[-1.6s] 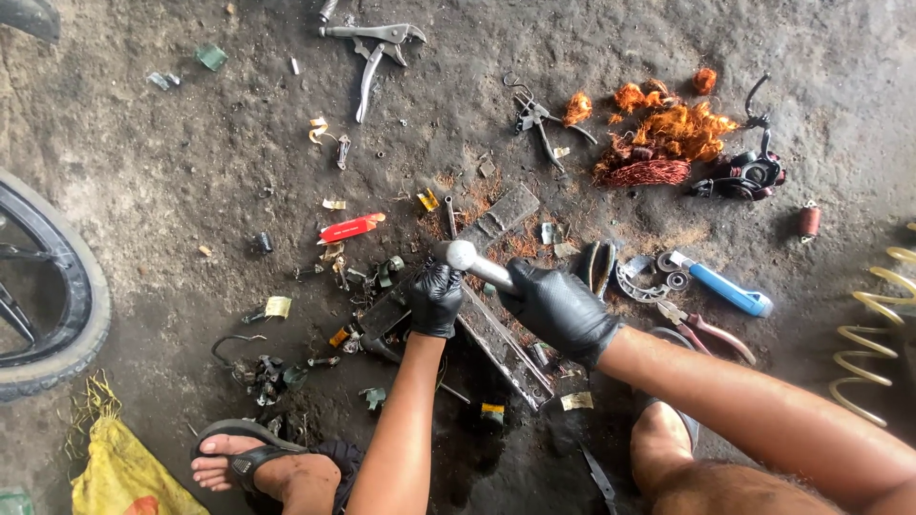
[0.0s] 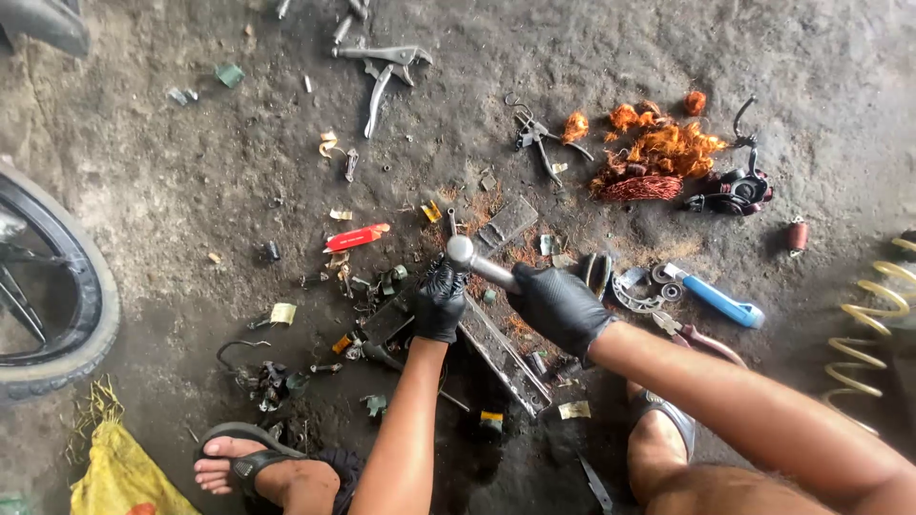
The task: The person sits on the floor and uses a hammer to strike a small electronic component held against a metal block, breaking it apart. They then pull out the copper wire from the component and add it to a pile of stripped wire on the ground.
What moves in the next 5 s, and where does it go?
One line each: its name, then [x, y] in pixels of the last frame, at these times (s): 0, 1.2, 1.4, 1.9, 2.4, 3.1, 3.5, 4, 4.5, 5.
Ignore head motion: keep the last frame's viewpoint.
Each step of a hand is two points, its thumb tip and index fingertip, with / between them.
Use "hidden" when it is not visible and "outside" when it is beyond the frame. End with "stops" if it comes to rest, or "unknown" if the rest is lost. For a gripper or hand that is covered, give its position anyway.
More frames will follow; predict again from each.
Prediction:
steel hammer with metal handle: [501, 275] [527, 272] [545, 273] [531, 278] [508, 277] [510, 282] [519, 284] [532, 283] [557, 300] [571, 324]
right hand: [516, 273]/[518, 288] [541, 268]/[532, 270] [559, 268]/[564, 276] [545, 273]/[537, 279] [516, 294]/[524, 290] [521, 295]/[527, 287] [518, 297]/[525, 281] [531, 297]/[536, 288] [560, 316]/[563, 307] [573, 338]/[577, 332]

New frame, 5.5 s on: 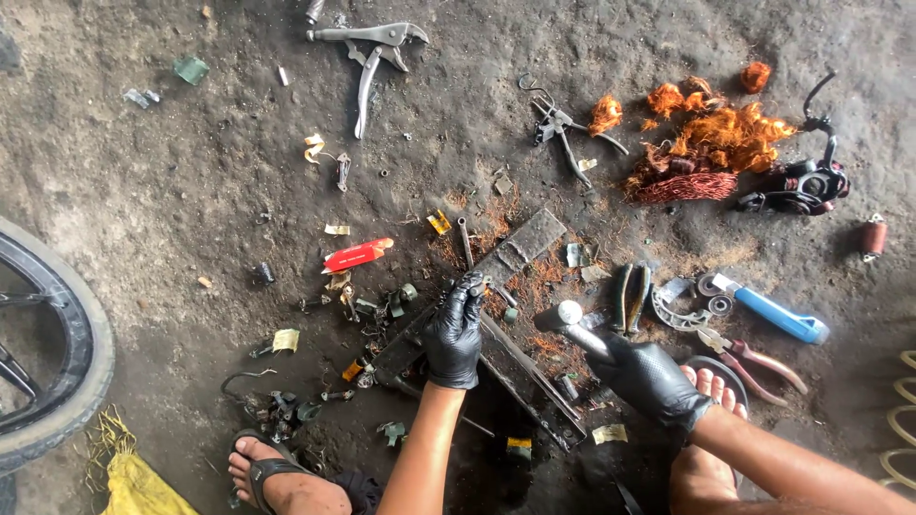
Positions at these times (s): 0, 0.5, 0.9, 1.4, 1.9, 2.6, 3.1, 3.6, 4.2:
steel hammer with metal handle: [595, 345] [554, 326] [536, 326] [544, 328] [567, 334] [561, 330] [558, 332] [532, 332] [522, 326]
left hand: [475, 290]/[474, 276] [475, 300]/[478, 283] [480, 300]/[481, 286] [465, 296]/[463, 281] [465, 294]/[462, 281] [467, 288]/[464, 276] [464, 295]/[462, 284] [462, 295]/[454, 283] [463, 297]/[461, 287]
right hand: [594, 360]/[598, 351] [556, 345]/[563, 334] [539, 351]/[550, 335] [547, 348]/[551, 331] [567, 357]/[577, 348] [560, 349]/[571, 344] [558, 353]/[572, 345] [538, 353]/[549, 341] [529, 348]/[536, 332]

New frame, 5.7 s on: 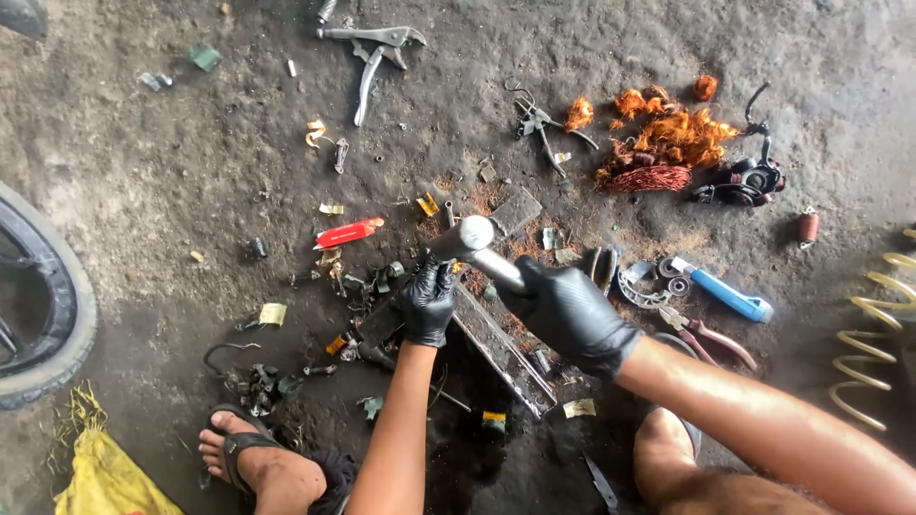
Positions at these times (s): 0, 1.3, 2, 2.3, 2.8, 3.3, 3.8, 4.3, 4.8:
steel hammer with metal handle: [507, 273] [508, 279] [500, 283] [501, 281] [513, 274] [523, 275] [497, 275] [511, 263] [532, 280]
right hand: [507, 290]/[508, 273] [512, 298]/[525, 292] [508, 299]/[518, 290] [510, 298]/[517, 292] [519, 285]/[522, 289] [527, 296]/[536, 296] [505, 293]/[515, 285] [518, 281]/[525, 272] [537, 293]/[539, 293]

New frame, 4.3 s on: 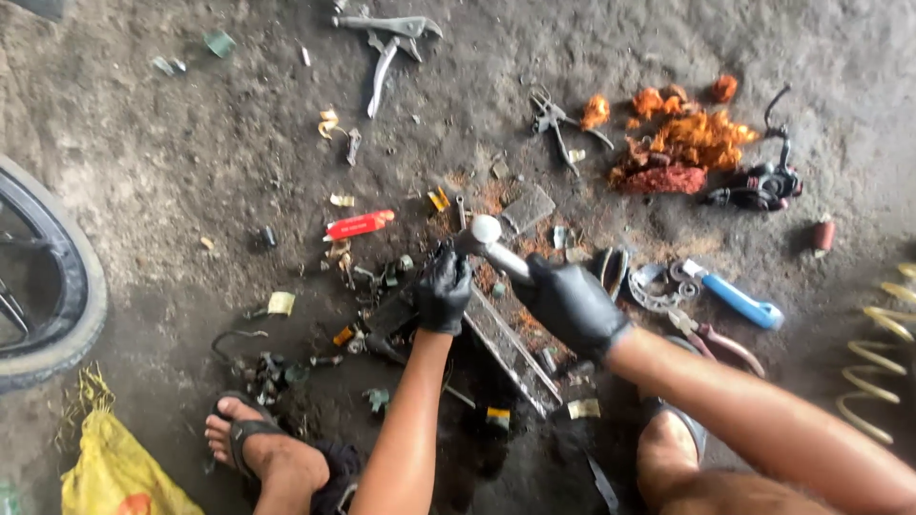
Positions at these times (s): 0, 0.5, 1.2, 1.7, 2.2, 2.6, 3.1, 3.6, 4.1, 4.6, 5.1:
steel hammer with metal handle: [515, 266] [536, 284] [596, 290] [627, 279] [637, 281] stops
small copper wire coil component: [465, 261] [466, 263] [499, 277] [499, 277] [518, 288] [532, 296] [533, 300] [542, 305] stops
left hand: [461, 260]/[453, 249] [452, 256]/[451, 244] [447, 268]/[449, 264] [531, 300]/[530, 303] [512, 269]/[508, 275] [514, 292]/[519, 277] [520, 296]/[526, 279] [513, 300]/[530, 289] [534, 295]/[542, 294] [535, 288]/[544, 292] [530, 311]/[530, 294]
right hand: [522, 283]/[528, 275] [541, 296]/[542, 296] [597, 307]/[611, 303] [608, 295]/[617, 278] [594, 320]/[600, 310] [574, 319]/[568, 298] [545, 317]/[554, 308] [571, 313]/[571, 301] [574, 320]/[580, 314] [569, 317]/[567, 285] [569, 321]/[568, 299]

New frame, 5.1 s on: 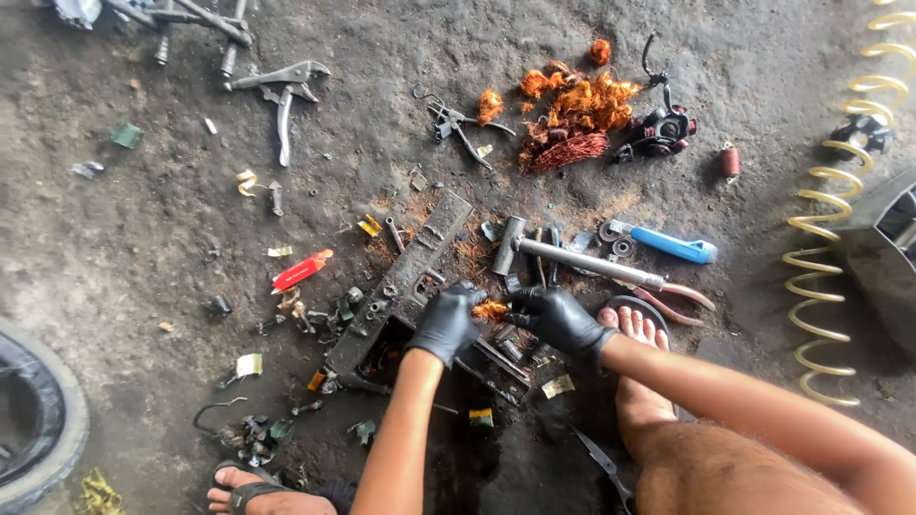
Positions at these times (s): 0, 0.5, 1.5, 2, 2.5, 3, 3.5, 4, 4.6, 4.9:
small copper wire coil component: [491, 309] [460, 304] [461, 300] [459, 297] [459, 289] [467, 293] [461, 288] [452, 283] [457, 287] [461, 281]
left hand: [477, 316]/[474, 299] [443, 318]/[442, 283] [452, 312]/[442, 286] [471, 309]/[460, 287] [456, 306]/[448, 287] [456, 304]/[446, 283] [478, 305]/[465, 286] [451, 304]/[450, 280] [457, 298]/[455, 288] [463, 300]/[450, 276]
right hand: [509, 318]/[504, 297] [489, 324]/[481, 329] [494, 313]/[479, 318] [490, 312]/[481, 299] [490, 305]/[484, 288] [480, 310]/[478, 281] [493, 289]/[481, 291] [471, 287]/[476, 311] [488, 285]/[482, 297] [485, 298]/[480, 273]

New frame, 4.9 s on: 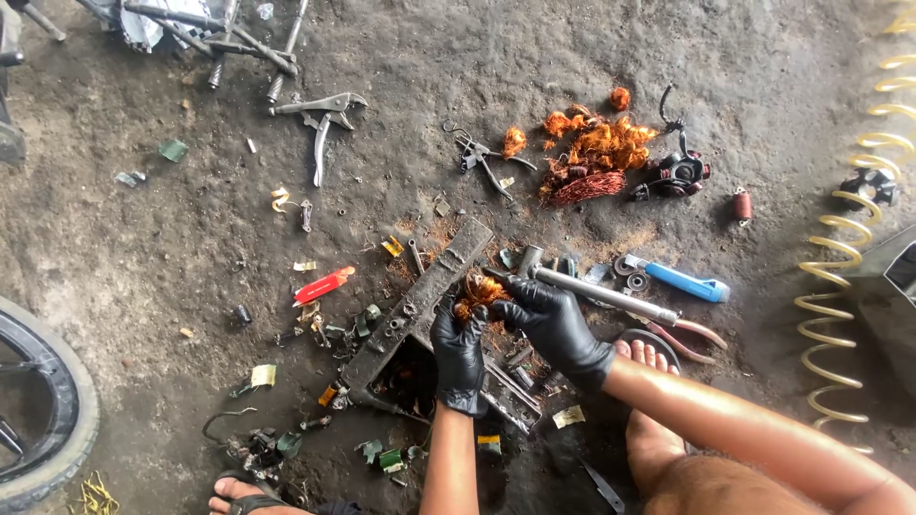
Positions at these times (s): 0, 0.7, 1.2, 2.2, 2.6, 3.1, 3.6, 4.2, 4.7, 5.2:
left hand: [482, 309]/[471, 287] [480, 310]/[467, 290] [477, 314]/[469, 289] [481, 302]/[482, 293] [486, 301]/[480, 284] [491, 302]/[489, 287] [488, 303]/[484, 287] [504, 307]/[498, 290] [484, 306]/[483, 292] [475, 307]/[480, 300]
right hand: [504, 308]/[499, 285] [506, 314]/[503, 273] [502, 327]/[497, 301] [509, 299]/[509, 276] [517, 285]/[501, 286] [508, 301]/[509, 283] [513, 288]/[504, 273] [518, 290]/[514, 298] [513, 313]/[508, 284] [512, 312]/[502, 297]

